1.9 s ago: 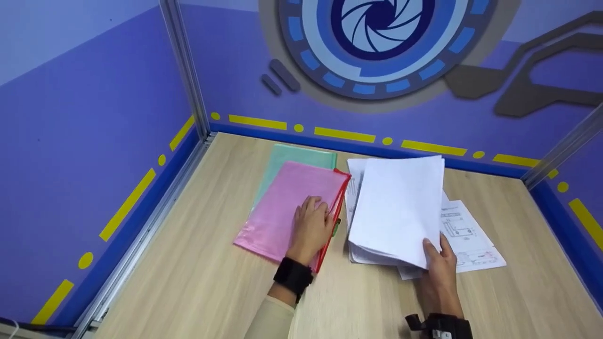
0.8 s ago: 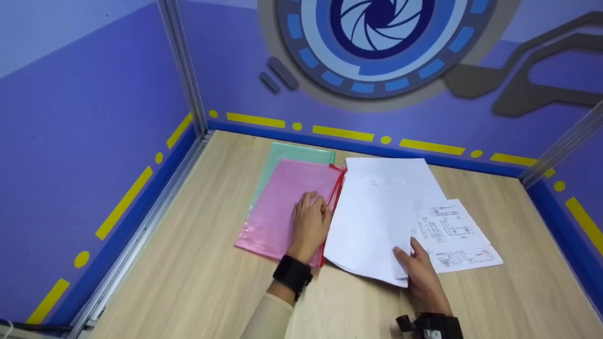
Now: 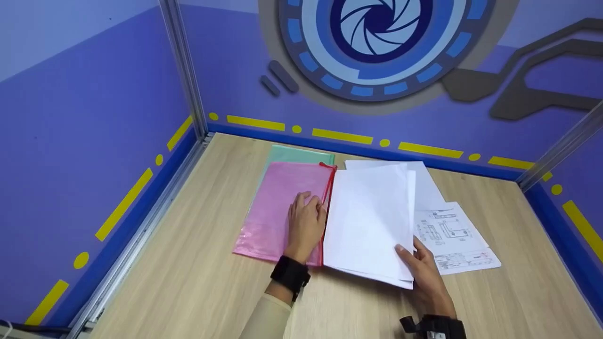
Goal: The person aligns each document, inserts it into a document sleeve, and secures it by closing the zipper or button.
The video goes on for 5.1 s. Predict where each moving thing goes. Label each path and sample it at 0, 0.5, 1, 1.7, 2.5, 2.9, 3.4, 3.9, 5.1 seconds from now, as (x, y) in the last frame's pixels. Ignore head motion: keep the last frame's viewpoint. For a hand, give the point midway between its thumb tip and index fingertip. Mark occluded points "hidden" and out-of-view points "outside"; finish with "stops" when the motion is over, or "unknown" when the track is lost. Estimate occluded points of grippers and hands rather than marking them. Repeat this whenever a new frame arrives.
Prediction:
pink document sleeve with red zipper: (285, 212) (284, 210) (284, 210) (289, 218) (292, 220) (294, 220) (296, 221) (300, 221) (311, 226)
stack of blank white sheets: (371, 222) (384, 216) (371, 227) (368, 224) (368, 225) (366, 226) (358, 226) (353, 228) (345, 230)
left hand: (326, 212) (323, 210) (322, 210) (330, 222) (336, 225) (337, 225) (340, 225) (344, 224) (354, 229)
right hand: (401, 241) (412, 240) (406, 243) (400, 241) (398, 242) (393, 243) (386, 244) (381, 245) (371, 247)

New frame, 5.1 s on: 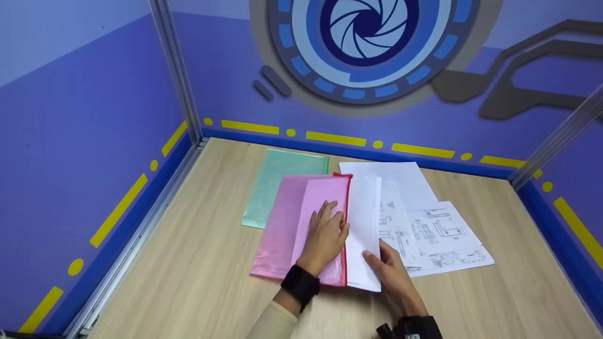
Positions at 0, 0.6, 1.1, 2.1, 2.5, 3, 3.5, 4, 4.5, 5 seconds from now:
pink document sleeve with red zipper: (305, 228) (306, 226) (316, 227) (332, 230) (332, 235) (321, 229) (328, 230) (334, 224) (319, 211) (306, 210)
stack of blank white sheets: (339, 231) (338, 229) (332, 230) (332, 230) (333, 235) (323, 229) (329, 230) (337, 224) hidden hidden
left hand: (348, 229) (352, 231) (360, 235) (375, 243) (369, 238) (353, 221) (364, 226) (359, 223) (332, 197) (320, 196)
right hand: (365, 247) (368, 245) (361, 247) (356, 255) (359, 248) (369, 242) (367, 244) (368, 240) (391, 239) (396, 249)

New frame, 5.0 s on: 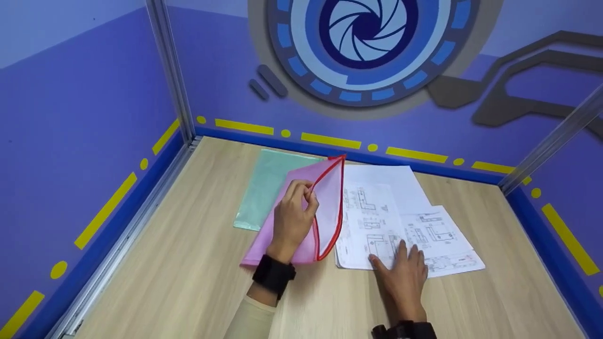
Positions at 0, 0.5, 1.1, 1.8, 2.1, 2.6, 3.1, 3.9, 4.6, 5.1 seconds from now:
pink document sleeve with red zipper: (301, 213) (299, 213) (297, 215) (298, 216) (297, 217) (294, 215) (291, 213) (283, 222) (286, 229) (287, 232)
stack of printed technical drawings: (370, 225) (370, 225) (375, 228) (375, 228) (377, 226) (393, 203) (377, 212) (366, 221) (362, 224) (361, 224)
left hand: (316, 199) (314, 200) (317, 203) (320, 205) (320, 205) (316, 203) (308, 195) (323, 217) (329, 227) (328, 226)
right hand: (389, 253) (395, 254) (405, 256) (407, 257) (405, 253) (415, 243) (410, 243) (396, 246) (394, 244) (389, 246)

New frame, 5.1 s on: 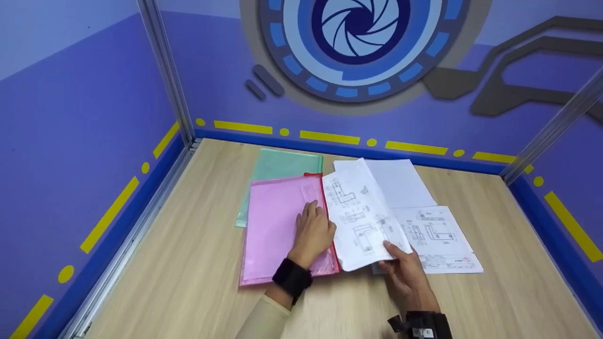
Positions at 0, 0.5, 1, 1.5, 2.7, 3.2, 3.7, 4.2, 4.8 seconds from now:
pink document sleeve with red zipper: (287, 229) (287, 228) (288, 226) (289, 227) (289, 225) (291, 224) (303, 227) (314, 232) (327, 232)
stack of printed technical drawings: (356, 218) (353, 216) (348, 220) (344, 220) (343, 221) (332, 224) (331, 231) stops
left hand: (328, 222) (325, 215) (326, 213) (325, 213) (327, 213) (330, 218) (343, 223) (353, 227) (367, 227)
right hand: (390, 240) (378, 237) (349, 258) (345, 256) (365, 240) (367, 241) (374, 242) (366, 241) (367, 239)

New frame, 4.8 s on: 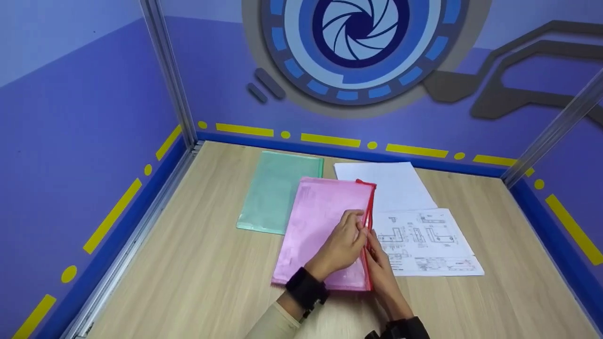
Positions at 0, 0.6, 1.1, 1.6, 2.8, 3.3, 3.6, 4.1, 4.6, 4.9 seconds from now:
pink document sleeve with red zipper: (328, 234) (333, 233) (347, 222) (392, 217) (388, 214) (391, 215) (388, 215) (363, 234) (356, 232) (354, 233)
left hand: (367, 228) (370, 227) (351, 203) (325, 192) (338, 197) (338, 197) (338, 201) (338, 204) stops
right hand: (367, 241) (372, 231) (376, 221) (422, 208) (419, 197) (335, 203) (338, 205) (337, 208) stops

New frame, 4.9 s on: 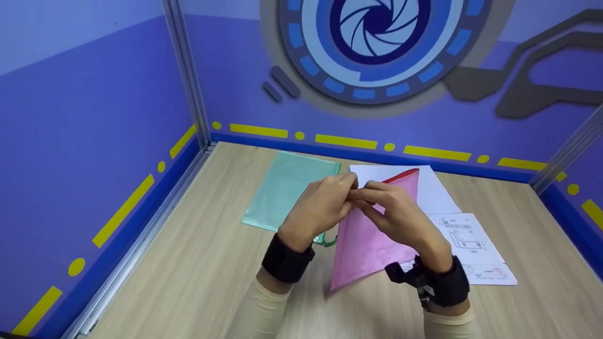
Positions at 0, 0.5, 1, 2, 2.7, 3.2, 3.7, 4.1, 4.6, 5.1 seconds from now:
pink document sleeve with red zipper: (375, 229) (384, 223) (376, 228) (387, 233) (382, 239) (414, 222) (409, 222) stops
left hand: (358, 200) (356, 193) (356, 193) (356, 192) (355, 191) (353, 191) (345, 195) (362, 197) (358, 202) (358, 201)
right hand: (355, 205) (359, 201) (367, 201) (385, 197) (380, 206) (386, 201) (389, 203) (382, 205) (380, 204) (385, 202)

